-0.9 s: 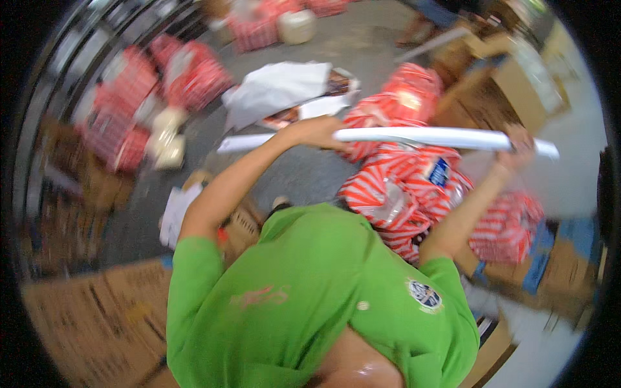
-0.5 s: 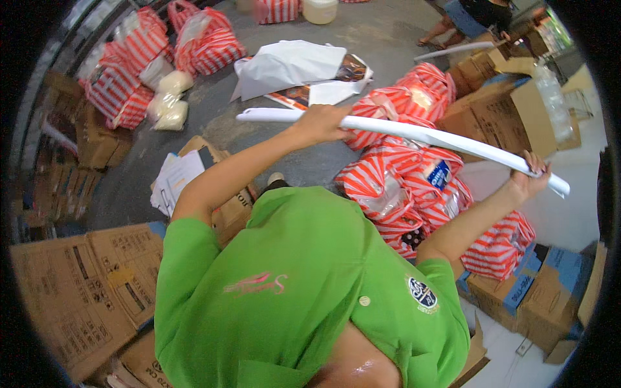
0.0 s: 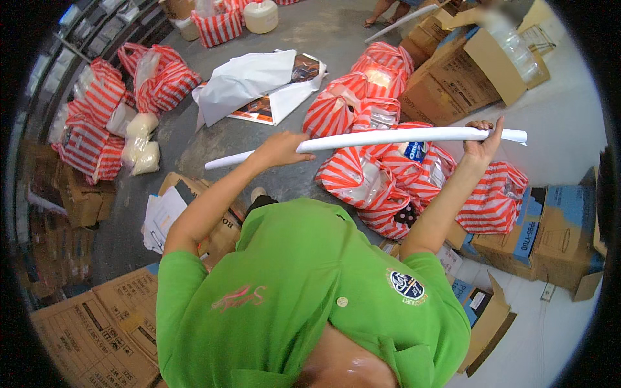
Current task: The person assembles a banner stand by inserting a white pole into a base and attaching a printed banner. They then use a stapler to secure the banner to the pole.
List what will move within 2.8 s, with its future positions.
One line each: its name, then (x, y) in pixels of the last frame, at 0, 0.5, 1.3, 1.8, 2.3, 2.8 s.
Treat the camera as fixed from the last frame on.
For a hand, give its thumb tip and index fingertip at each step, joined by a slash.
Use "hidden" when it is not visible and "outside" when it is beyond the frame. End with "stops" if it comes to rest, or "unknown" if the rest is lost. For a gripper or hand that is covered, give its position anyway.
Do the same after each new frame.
rolled white banner: (364, 138) (378, 147) (247, 48) (264, 22) (331, 5) (356, 7)
left hand: (313, 157)/(303, 147) (313, 175)/(307, 168) (250, 133)/(250, 116) (258, 57)/(266, 42) (326, 11)/(330, 10) (355, 9)/(356, 6)
right hand: (503, 122)/(492, 126) (497, 119)/(488, 123) outside (242, 1)/(250, 11) (331, 57)/(350, 58) (352, 162)/(358, 179)

